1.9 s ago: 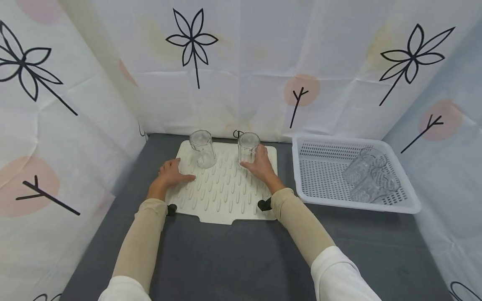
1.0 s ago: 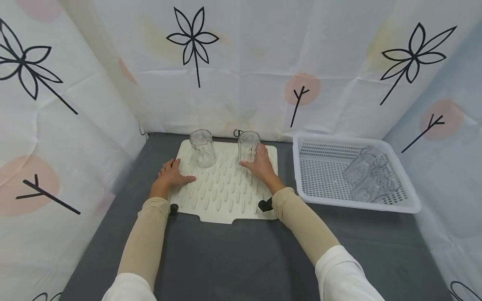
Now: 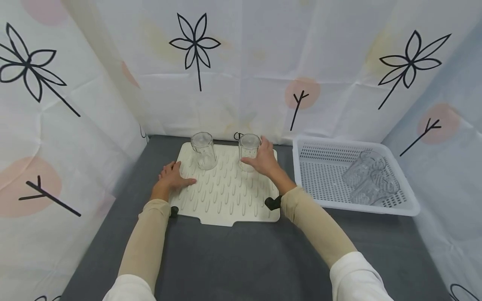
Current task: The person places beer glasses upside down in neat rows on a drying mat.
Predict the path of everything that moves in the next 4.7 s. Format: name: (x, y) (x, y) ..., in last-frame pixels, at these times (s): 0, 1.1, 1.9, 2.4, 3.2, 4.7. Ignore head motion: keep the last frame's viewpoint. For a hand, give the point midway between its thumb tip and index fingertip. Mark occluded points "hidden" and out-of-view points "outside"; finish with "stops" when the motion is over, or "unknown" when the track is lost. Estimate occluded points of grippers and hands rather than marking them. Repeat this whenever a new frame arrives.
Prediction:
right hand: (251, 147) (255, 138) (283, 130) (305, 131) (334, 141) (363, 160)

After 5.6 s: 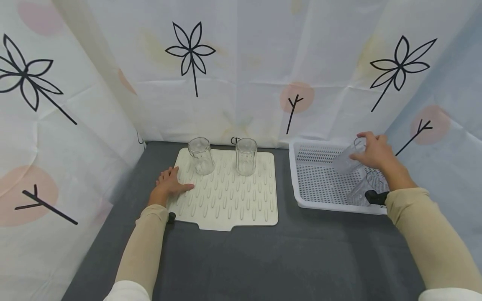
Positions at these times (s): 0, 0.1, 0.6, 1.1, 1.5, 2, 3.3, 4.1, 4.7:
clear beer glass: (350, 156) (349, 155) (338, 152) (326, 149) (313, 149) (301, 149) (254, 163) (232, 178) (219, 183)
right hand: (357, 146) (355, 144) (342, 142) (335, 141) (323, 140) (312, 141) (267, 161) (245, 175) (232, 182)

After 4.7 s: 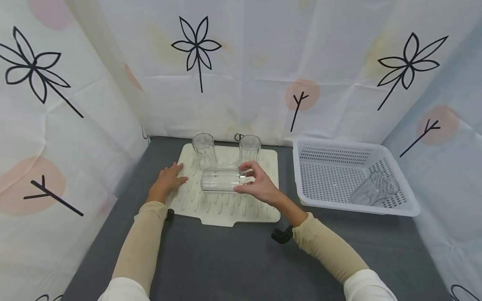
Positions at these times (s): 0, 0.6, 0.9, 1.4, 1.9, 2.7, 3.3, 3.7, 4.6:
clear beer glass: (223, 179) (217, 181) (213, 182) (211, 185) (209, 185) (205, 186) (205, 185) stops
left hand: (182, 171) (182, 171) (182, 171) (181, 170) (175, 164) (191, 168) (194, 176) stops
right hand: (236, 178) (230, 180) (225, 181) (222, 184) (221, 183) (217, 184) (217, 184) (218, 183) (207, 187)

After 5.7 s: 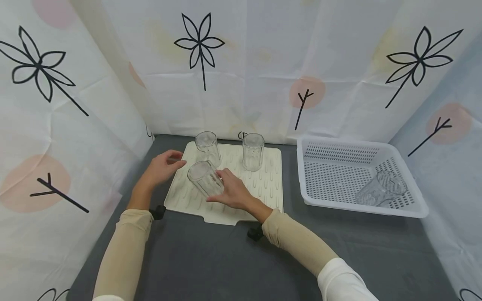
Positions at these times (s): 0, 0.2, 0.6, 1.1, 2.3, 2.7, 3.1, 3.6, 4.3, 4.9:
clear beer glass: (206, 180) (205, 180) (201, 179) (199, 181) stops
left hand: (182, 158) (179, 160) (180, 165) (179, 169) stops
right hand: (208, 187) (206, 187) (200, 186) (199, 187) (195, 188) (196, 187) (195, 186) (200, 180) (207, 170) (221, 162)

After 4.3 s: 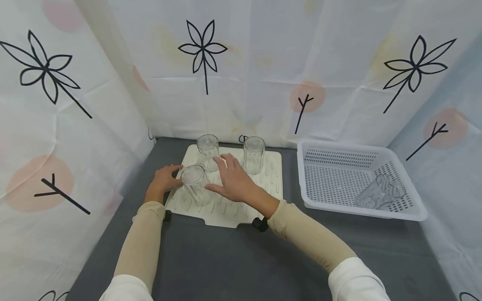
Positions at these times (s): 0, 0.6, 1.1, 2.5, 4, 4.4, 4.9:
right hand: (209, 172) (223, 164) unknown

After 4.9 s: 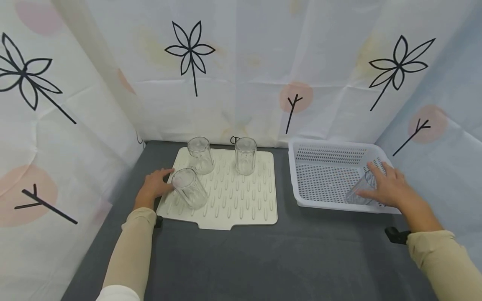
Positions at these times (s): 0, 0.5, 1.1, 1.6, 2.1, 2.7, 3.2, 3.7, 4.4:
clear beer glass: (365, 189) (365, 189) (361, 188) (356, 181) (347, 173) (338, 162) (330, 155) (315, 152) (300, 157)
right hand: (365, 177) (367, 180) (365, 181) (363, 176) (354, 171) (350, 162) (343, 155) (328, 153) (312, 157)

